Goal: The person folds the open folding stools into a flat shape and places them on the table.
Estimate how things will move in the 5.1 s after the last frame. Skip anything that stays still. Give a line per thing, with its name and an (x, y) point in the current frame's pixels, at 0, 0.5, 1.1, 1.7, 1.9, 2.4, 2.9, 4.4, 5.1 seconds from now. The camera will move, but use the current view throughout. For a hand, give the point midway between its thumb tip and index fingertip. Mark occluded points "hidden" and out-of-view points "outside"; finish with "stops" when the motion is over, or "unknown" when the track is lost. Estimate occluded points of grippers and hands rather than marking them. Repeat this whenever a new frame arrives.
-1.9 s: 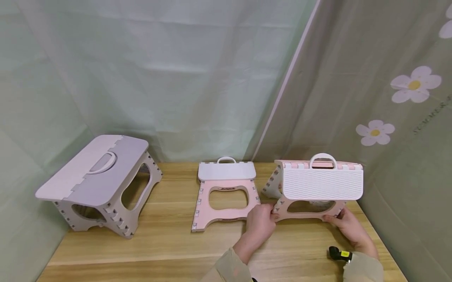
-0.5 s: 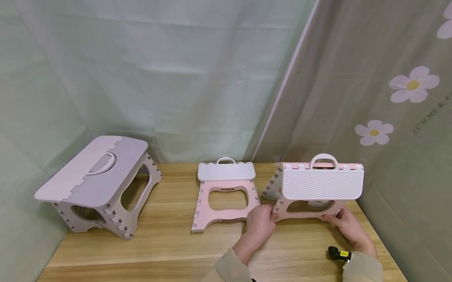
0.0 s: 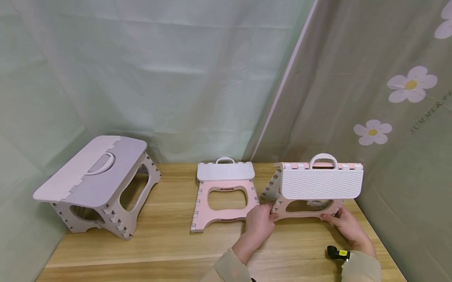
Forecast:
pink and white folding stool: (314, 190) (314, 191) (314, 191) (314, 190) (315, 191) (316, 191) (316, 191) (317, 192) (301, 183)
left hand: (269, 216) (268, 214) (268, 210) (269, 211) (268, 212) (268, 211) (266, 206) stops
right hand: (315, 209) (315, 209) (314, 209) (315, 210) (314, 210) (314, 211) (320, 204) (317, 205) (319, 200)

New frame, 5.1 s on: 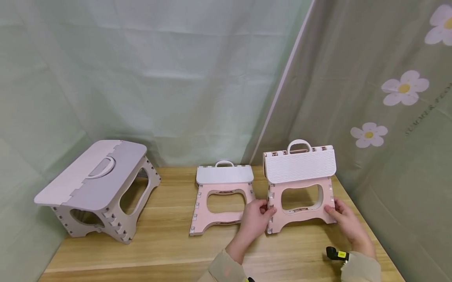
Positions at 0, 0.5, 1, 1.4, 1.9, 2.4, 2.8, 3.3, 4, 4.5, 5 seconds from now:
pink and white folding stool: (300, 186) (296, 189) (294, 190) stops
left hand: (267, 208) (267, 205) (270, 207) (269, 208) (271, 210) (273, 211) (271, 209) (256, 199) (186, 206) (134, 225) (99, 230)
right hand: (318, 203) (321, 202) (320, 202) (319, 202) (319, 202) (319, 202) (319, 202) (319, 197) (290, 192) (279, 201) (277, 205)

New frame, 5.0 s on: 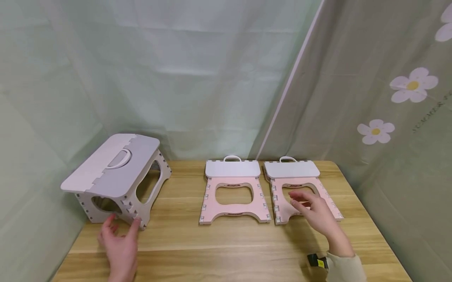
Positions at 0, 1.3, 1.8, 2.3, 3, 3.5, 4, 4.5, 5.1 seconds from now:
gray and white folding stool: (119, 178) (120, 178) (123, 180) (127, 182) (128, 184) (129, 185) (134, 185) (141, 185) (141, 184)
left hand: (117, 217) (122, 212) (119, 215) (113, 215) (98, 212) (96, 210) (100, 209) (107, 212) (111, 217)
right hand: (283, 198) (279, 198) (273, 197) (263, 199) (242, 202) (228, 204) (209, 203) (186, 203) (175, 205)

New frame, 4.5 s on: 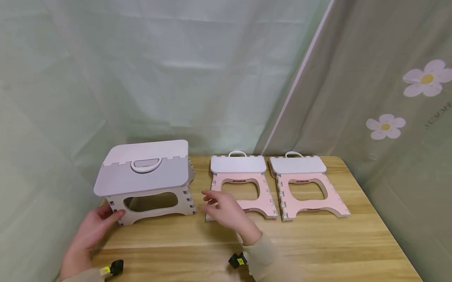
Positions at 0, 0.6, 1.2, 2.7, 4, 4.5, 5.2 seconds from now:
right hand: (192, 200) (181, 202) (179, 200) (177, 206) stops

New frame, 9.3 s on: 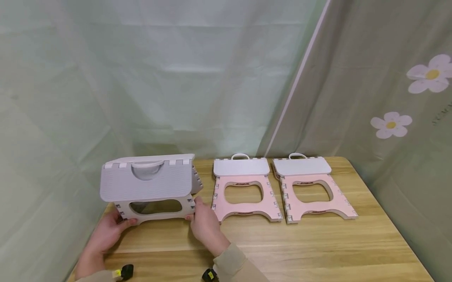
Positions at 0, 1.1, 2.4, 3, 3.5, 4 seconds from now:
right hand: (180, 211) (181, 211) (183, 202) stops

